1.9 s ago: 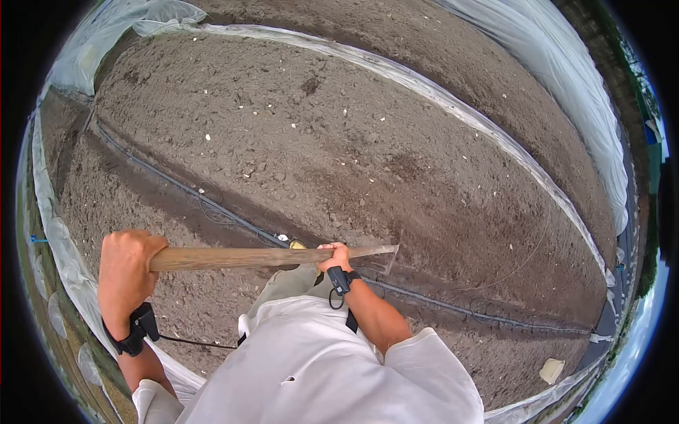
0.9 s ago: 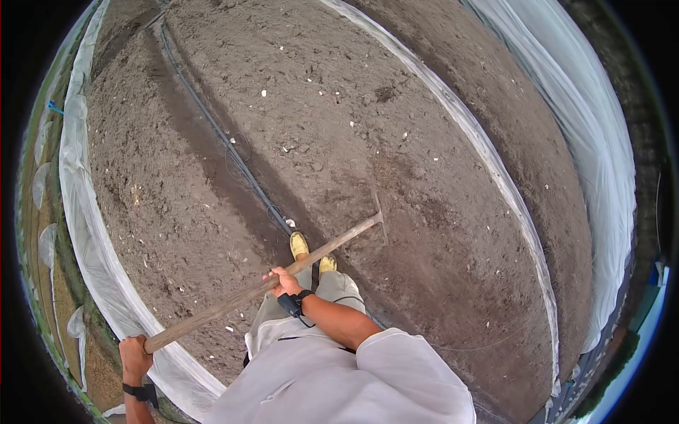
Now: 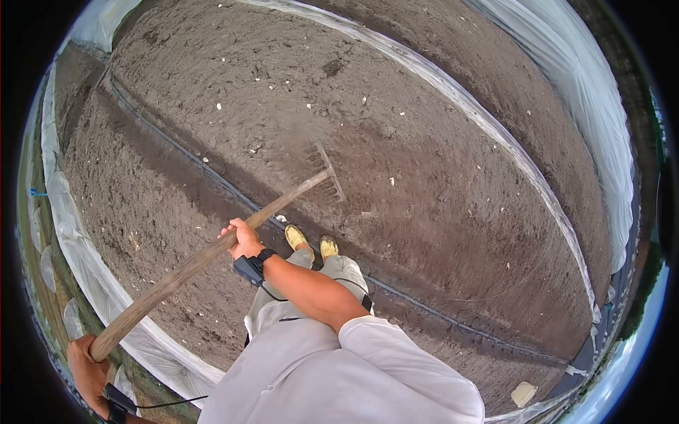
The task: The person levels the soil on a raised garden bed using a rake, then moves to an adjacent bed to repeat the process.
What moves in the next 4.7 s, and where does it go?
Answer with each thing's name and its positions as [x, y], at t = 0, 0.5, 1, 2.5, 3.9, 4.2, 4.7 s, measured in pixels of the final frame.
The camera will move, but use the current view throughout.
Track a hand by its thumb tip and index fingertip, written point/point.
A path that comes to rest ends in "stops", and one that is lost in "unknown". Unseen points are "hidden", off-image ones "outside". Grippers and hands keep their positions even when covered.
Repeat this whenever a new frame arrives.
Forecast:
wooden-handled rake: [250, 223] [354, 279] [221, 256] [270, 224] [186, 249] [165, 223] [139, 165]
left hand: [102, 358]/[96, 346] [243, 285]/[248, 279] [135, 376]/[133, 371] [215, 316]/[212, 313] [108, 330]/[107, 323] [107, 320]/[102, 310] [65, 216]/[65, 203]
right hand: [236, 221]/[238, 225] [394, 264]/[394, 267] [232, 238]/[234, 241] [304, 178]/[303, 182] [232, 214]/[235, 217] [209, 186]/[211, 189] [194, 149]/[195, 150]

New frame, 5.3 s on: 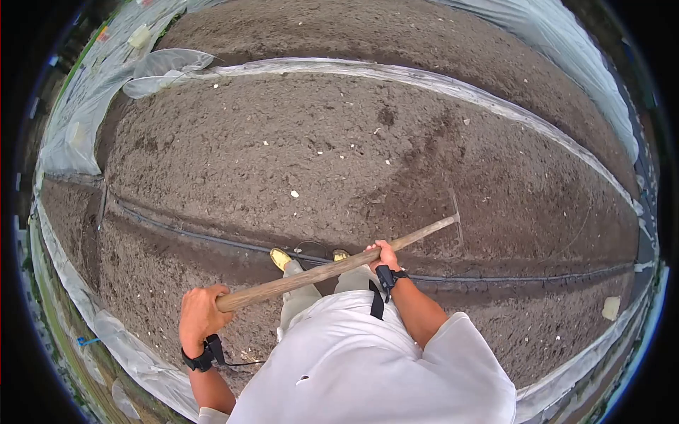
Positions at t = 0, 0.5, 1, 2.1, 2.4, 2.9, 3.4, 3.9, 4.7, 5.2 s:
wooden-handled rake: [355, 261] [367, 276] [297, 223] [251, 254] [317, 236] [277, 245] [364, 251] [368, 275] [321, 251] [296, 237]
left hand: [231, 314]/[229, 299] [264, 259]/[264, 250] [141, 280]/[137, 268] [158, 368]/[154, 363] [234, 315]/[231, 311] [163, 337]/[158, 330] [231, 291]/[231, 280] [232, 273]/[236, 259] unknown
right hand: [379, 242]/[379, 247] [401, 274]/[399, 276] [306, 213]/[306, 218] [230, 269]/[232, 270] [334, 214]/[333, 216] [284, 236]/[283, 237] [369, 238]/[366, 241] [378, 263]/[377, 264] unknown

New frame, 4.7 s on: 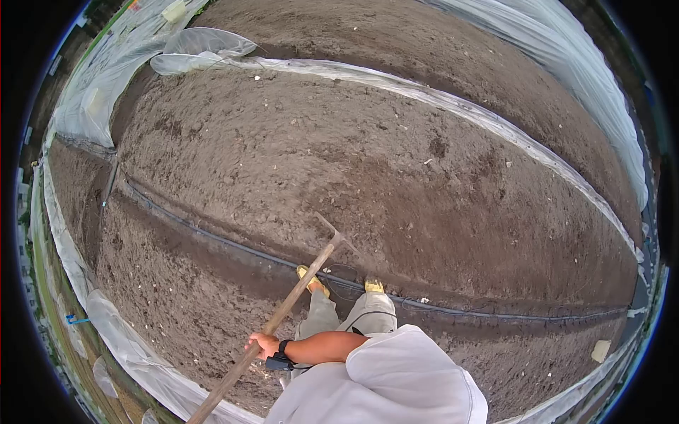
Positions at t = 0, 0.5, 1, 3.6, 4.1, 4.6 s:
wooden-handled rake: [387, 295] [359, 276] [283, 304] hidden [235, 209] [204, 244]

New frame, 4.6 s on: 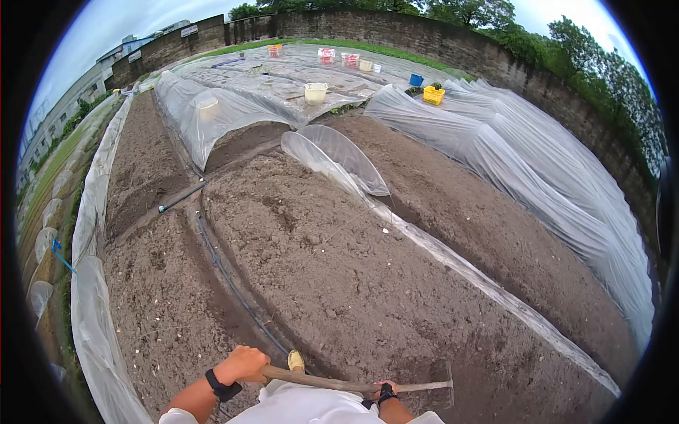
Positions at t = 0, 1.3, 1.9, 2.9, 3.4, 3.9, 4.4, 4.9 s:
wooden-handled rake: [355, 387] [398, 388] [308, 350] [332, 332] [394, 410] [308, 322] [260, 328] [296, 342]
left hand: [264, 379]/[263, 368] [305, 366]/[308, 357] [164, 347]/[165, 338] [203, 362]/[201, 346] [333, 377]/[339, 374] [192, 269]/[198, 262] [129, 345]/[127, 343] [193, 358]/[193, 355]
right hand: [386, 379]/[384, 380] [407, 383]/[406, 387] [291, 344]/[291, 346] [317, 323]/[317, 327] [415, 416]/[415, 418] [312, 325]/[312, 328] [257, 326]/[257, 329] [310, 337]/[310, 340]

